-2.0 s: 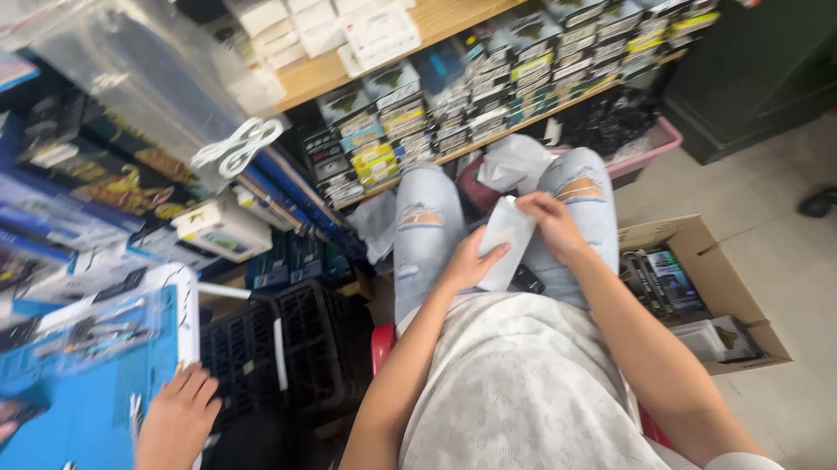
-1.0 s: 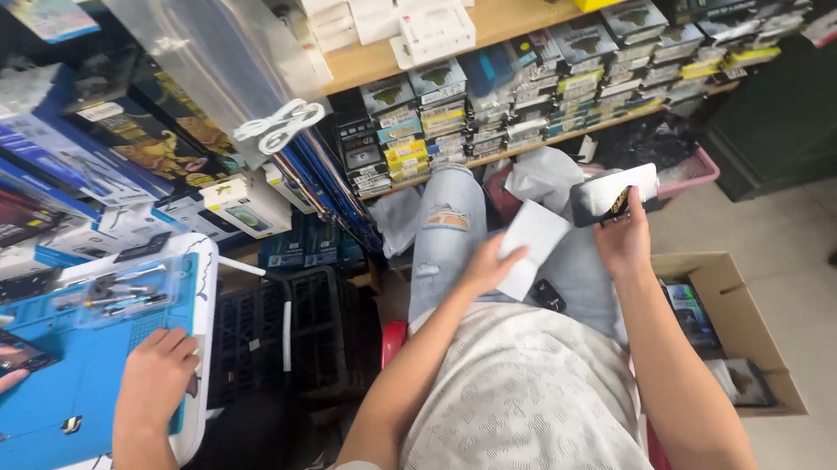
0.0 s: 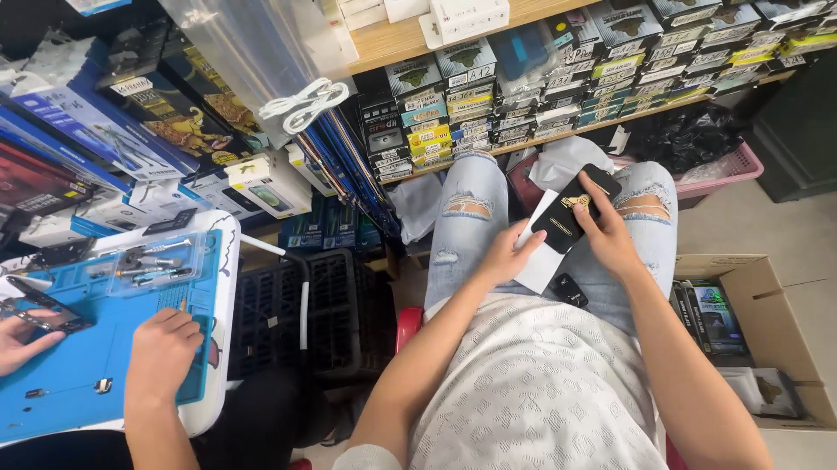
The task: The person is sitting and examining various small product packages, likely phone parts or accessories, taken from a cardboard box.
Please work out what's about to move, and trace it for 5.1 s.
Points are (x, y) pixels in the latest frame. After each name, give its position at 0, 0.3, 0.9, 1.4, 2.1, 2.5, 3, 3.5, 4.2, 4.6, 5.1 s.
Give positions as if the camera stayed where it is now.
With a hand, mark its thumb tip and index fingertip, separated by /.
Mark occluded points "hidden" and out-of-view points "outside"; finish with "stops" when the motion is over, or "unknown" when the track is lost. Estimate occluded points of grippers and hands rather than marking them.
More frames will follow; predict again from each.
black screen protector with gold logo: (573, 209) (569, 194) (576, 209) (580, 205) (566, 192) (560, 193) (576, 196) (570, 198) (585, 208) (570, 201) (568, 191)
left hand: (550, 227)/(547, 238) (538, 227)/(540, 227) (541, 230)/(537, 239) (549, 230)/(548, 235) (539, 217)/(538, 214) (540, 219)/(527, 209) (547, 221)/(542, 211) (538, 224)/(539, 218) (544, 231)/(548, 230) (535, 229)/(534, 220) (537, 219)/(538, 222)
right hand: (578, 205)/(582, 173) (545, 230)/(530, 216) (583, 208)/(593, 171) (585, 208)/(588, 177) (579, 211)/(563, 198) (567, 222)/(555, 199) (588, 207)/(568, 204) (563, 235)/(543, 213) (602, 201)/(597, 172) (553, 231)/(541, 214) (554, 220)/(549, 189)

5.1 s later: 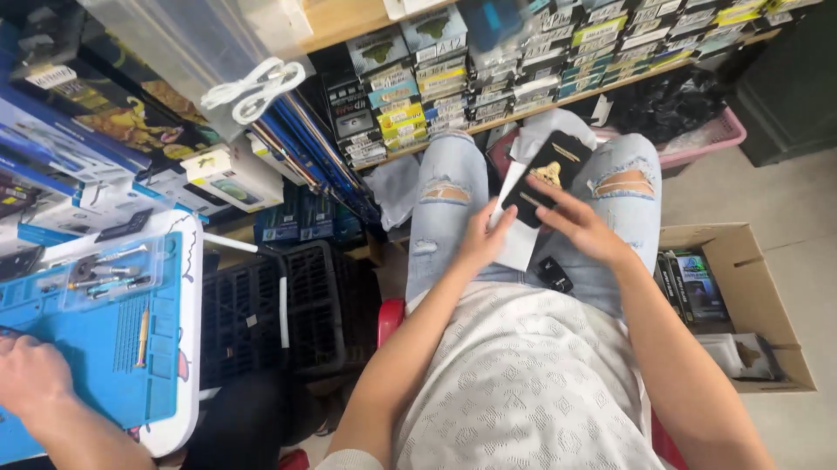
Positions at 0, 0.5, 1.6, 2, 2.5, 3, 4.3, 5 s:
black screen protector with gold logo: (547, 178) (551, 184) (556, 181) (552, 187) (608, 154) (581, 162) hidden hidden
white protector sleeve: (515, 240) (516, 241) (522, 245) (519, 244) (527, 239) (531, 239) (557, 225) (546, 238)
stack of white sleeved protectors: (719, 352) (719, 352) (719, 352) (719, 352) (719, 352) (719, 352) (719, 352) (696, 345)
left hand: (516, 208)/(517, 210) (524, 208)/(523, 209) (532, 222)/(525, 215) (509, 206)/(519, 224) (530, 216)/(525, 233) (532, 217)/(527, 237) (568, 200)/(571, 202) (561, 206)/(559, 199)
right hand: (534, 210)/(527, 177) (573, 177)/(591, 140) (550, 193)/(554, 188) (548, 200)/(552, 193) (598, 169)/(603, 161) (570, 191)/(577, 170) (590, 228)/(592, 190) (713, 347)/(735, 346)

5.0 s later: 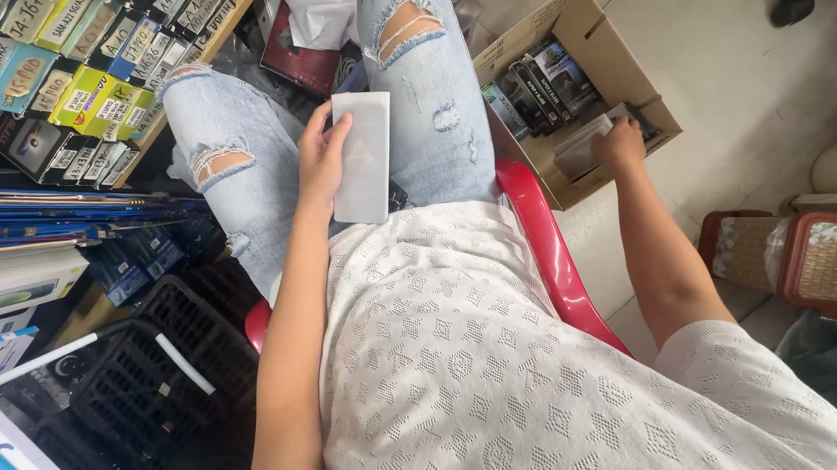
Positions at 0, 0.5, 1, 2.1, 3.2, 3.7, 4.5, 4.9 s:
stack of white sleeved protectors: (582, 146) (585, 143) (586, 144) (453, 164) (377, 162) (142, 186) outside outside
black and silver screen protector box: (636, 124) (636, 124) (636, 124) (636, 124) (611, 132) (452, 52) (201, 285) (161, 290)
left hand: (350, 112)/(348, 98) (360, 118)/(358, 104) (358, 118)/(356, 105) (441, 123)/(483, 143) (376, 125)/(385, 102) (92, 158)/(90, 90) outside outside
right hand: (598, 138)/(616, 124) (589, 162)/(619, 126) (586, 164)/(621, 128) (478, 150)/(485, 139) (623, 128)/(636, 117) (511, 3)/outside (189, 257)/(232, 266) (151, 265)/(169, 272)

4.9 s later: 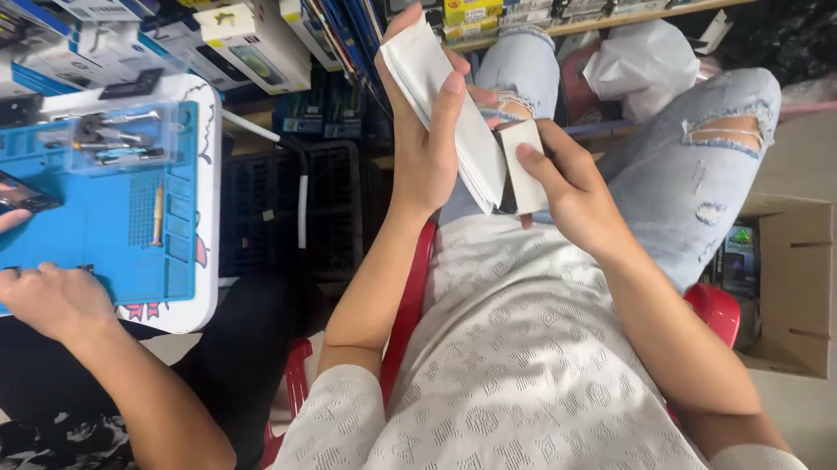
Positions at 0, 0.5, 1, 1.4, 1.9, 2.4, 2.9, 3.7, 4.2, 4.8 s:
stack of white sleeved protectors: (445, 115) (477, 124) (490, 128) (535, 141) (538, 152) (554, 152) hidden hidden hidden hidden
black and silver screen protector box: (522, 167) (542, 162) (544, 158) (565, 156) (566, 156) (565, 154) (616, 164) (620, 166) (607, 164) (603, 164)
left hand: (454, 77)/(422, 19) (511, 112)/(446, 43) (538, 145)/(502, 95) (568, 165)/(558, 116) (565, 172)/(565, 127) (561, 224)/(526, 108) (547, 206)/(557, 117) (547, 206)/(566, 130) (553, 204)/(567, 124) (559, 211)/(577, 118)
right hand: (522, 146)/(513, 159) (534, 147)/(512, 135) (537, 146)/(517, 144) (550, 142)/(539, 153) (566, 133)/(547, 147) (588, 123)/(555, 131) (668, 146)/(641, 100) (650, 147)/(650, 92) (646, 156)/(636, 96) (668, 153)/(639, 110)

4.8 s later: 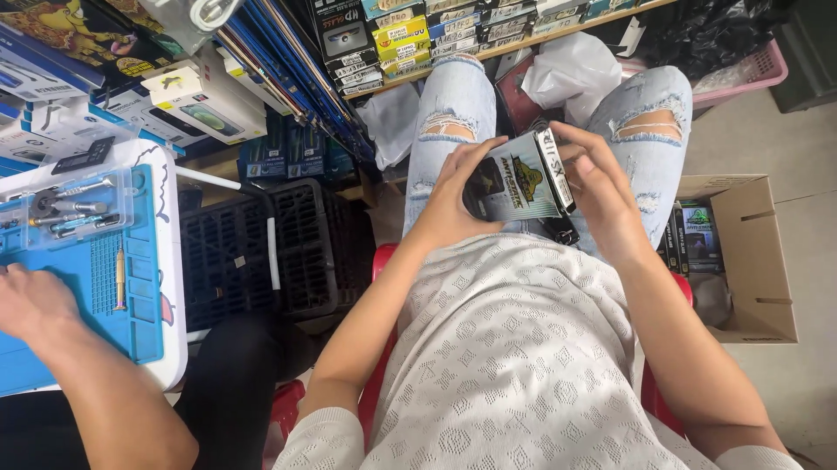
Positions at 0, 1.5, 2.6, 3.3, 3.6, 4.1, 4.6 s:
black and silver screen protector box: (518, 179) (423, 131) (352, 83) (340, 36) (334, 30) (332, 18) (325, 18)
left hand: (507, 222)/(503, 136) (401, 173)/(371, 152) (371, 123)/(345, 90) (341, 72)/(318, 68) (341, 73)/(329, 88) (353, 79)/(354, 75) (436, 99)/(447, 93)
right hand: (584, 159)/(556, 122) (488, 142)/(481, 124) (439, 165)/(429, 136) (442, 178)/(428, 155) (439, 179)/(427, 158) (439, 180)/(426, 159) (444, 170)/(431, 152)

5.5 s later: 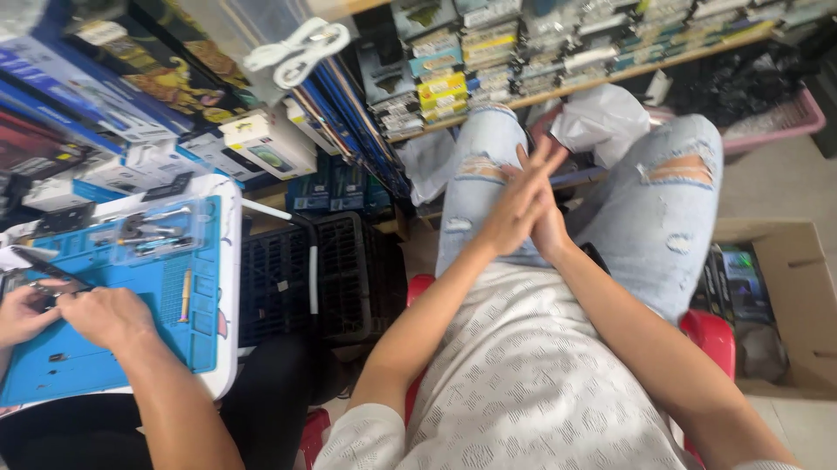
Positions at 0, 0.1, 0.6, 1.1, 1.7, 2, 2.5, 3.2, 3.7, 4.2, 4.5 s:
left hand: (547, 192)/(563, 150) (560, 206)/(574, 162) (542, 185)/(573, 165) (494, 163)/(548, 153) (497, 164)/(546, 151) (500, 167)/(547, 154) (510, 169)/(556, 152) (524, 181)/(549, 185) (575, 232)/(559, 240) (578, 235)/(561, 241) (574, 239)/(558, 243)
right hand: (523, 169)/(503, 159) (524, 171)/(502, 167) (548, 179)/(528, 205) (519, 192)/(514, 199) (519, 197)/(514, 206) (521, 205)/(517, 210) (532, 205)/(522, 206) (751, 260)/(754, 261) (688, 334)/(686, 340) (672, 314)/(683, 317) (696, 312)/(715, 308)

